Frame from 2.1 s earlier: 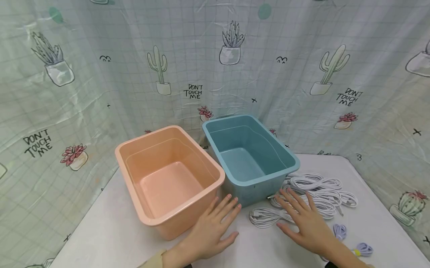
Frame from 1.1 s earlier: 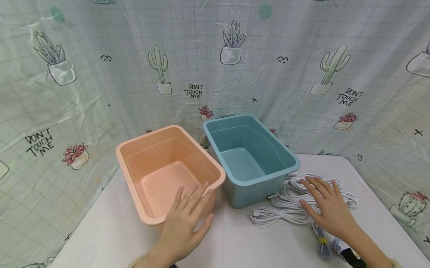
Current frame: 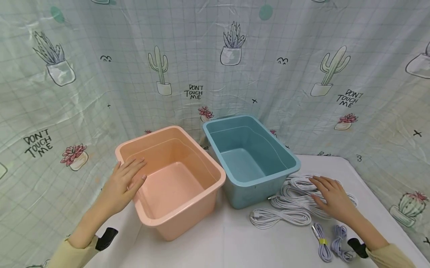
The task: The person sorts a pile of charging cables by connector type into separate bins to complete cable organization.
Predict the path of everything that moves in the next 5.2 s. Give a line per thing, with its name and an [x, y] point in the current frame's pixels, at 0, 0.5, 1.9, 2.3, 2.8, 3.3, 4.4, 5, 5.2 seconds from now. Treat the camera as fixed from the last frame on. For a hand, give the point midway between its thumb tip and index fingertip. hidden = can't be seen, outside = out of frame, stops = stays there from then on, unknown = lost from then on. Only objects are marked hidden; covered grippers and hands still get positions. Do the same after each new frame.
coiled white charging cable: [318, 185] [318, 185] [318, 185] [319, 184] [324, 183] [336, 179] [342, 157] [325, 147] [319, 144]
left hand: [144, 169] [141, 158] [143, 141] stops
right hand: [310, 188] [308, 186] [307, 186] [307, 185] [312, 184] [321, 179] [328, 155] [313, 145] [307, 144]

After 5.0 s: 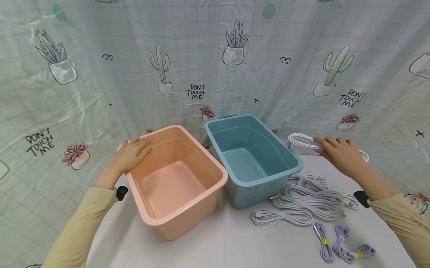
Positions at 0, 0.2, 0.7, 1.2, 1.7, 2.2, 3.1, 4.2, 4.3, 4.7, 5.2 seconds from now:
coiled white charging cable: [329, 147] [322, 144] [304, 139] [283, 133] [269, 130] [247, 169] stops
right hand: [315, 146] [310, 144] [291, 138] [271, 135] [258, 132] [250, 121] [270, 130] [310, 157] [312, 161] [313, 178] [303, 192]

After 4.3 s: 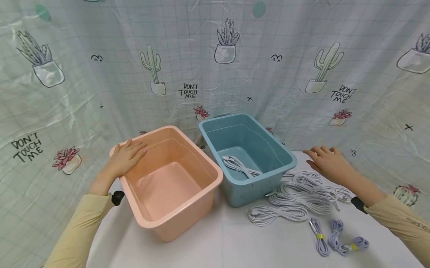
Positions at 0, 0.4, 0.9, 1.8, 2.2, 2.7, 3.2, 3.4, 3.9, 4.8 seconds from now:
right hand: [305, 158] [306, 174] [297, 188] [271, 208] [266, 213] [267, 215] [268, 215] [267, 214] [268, 214] [268, 209]

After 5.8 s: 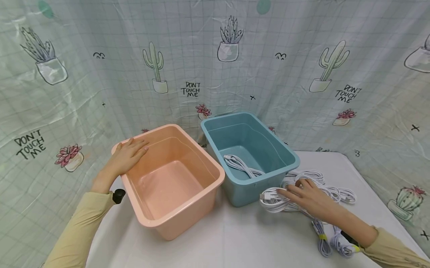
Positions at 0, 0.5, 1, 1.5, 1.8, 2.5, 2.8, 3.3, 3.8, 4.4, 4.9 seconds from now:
coiled white charging cable: [297, 197] [304, 188] [307, 177] [307, 162] [302, 154] [285, 134] [276, 130] [267, 126] [258, 123] [249, 121] [243, 154]
right hand: [286, 195] [295, 186] [298, 177] [298, 162] [295, 153] [276, 135] [267, 131] [256, 128] [244, 126] [237, 122] [239, 121]

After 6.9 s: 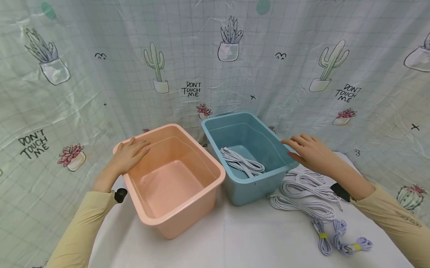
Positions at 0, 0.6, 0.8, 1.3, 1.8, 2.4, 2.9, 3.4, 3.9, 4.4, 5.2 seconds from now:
coiled white charging cable: [303, 206] [303, 206] [303, 206] [303, 206] [303, 206] [303, 206] [303, 206] [304, 206] [304, 205] [308, 205] [315, 201]
right hand: [285, 150] [299, 163] [303, 167] [311, 179] [313, 190] [304, 203] [299, 207] [300, 209] [301, 208] [304, 207] [311, 204]

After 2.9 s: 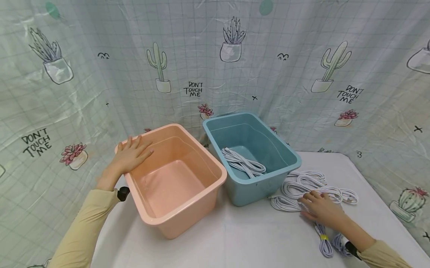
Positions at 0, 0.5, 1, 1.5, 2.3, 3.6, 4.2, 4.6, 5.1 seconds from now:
coiled white charging cable: [304, 207] [305, 207] [305, 206] [309, 206] [316, 203] [330, 182] [324, 164] [316, 152] [296, 143]
right hand: [300, 208] [301, 210] [302, 209] [305, 208] [313, 205] [330, 183] [326, 165] [317, 154] [294, 144]

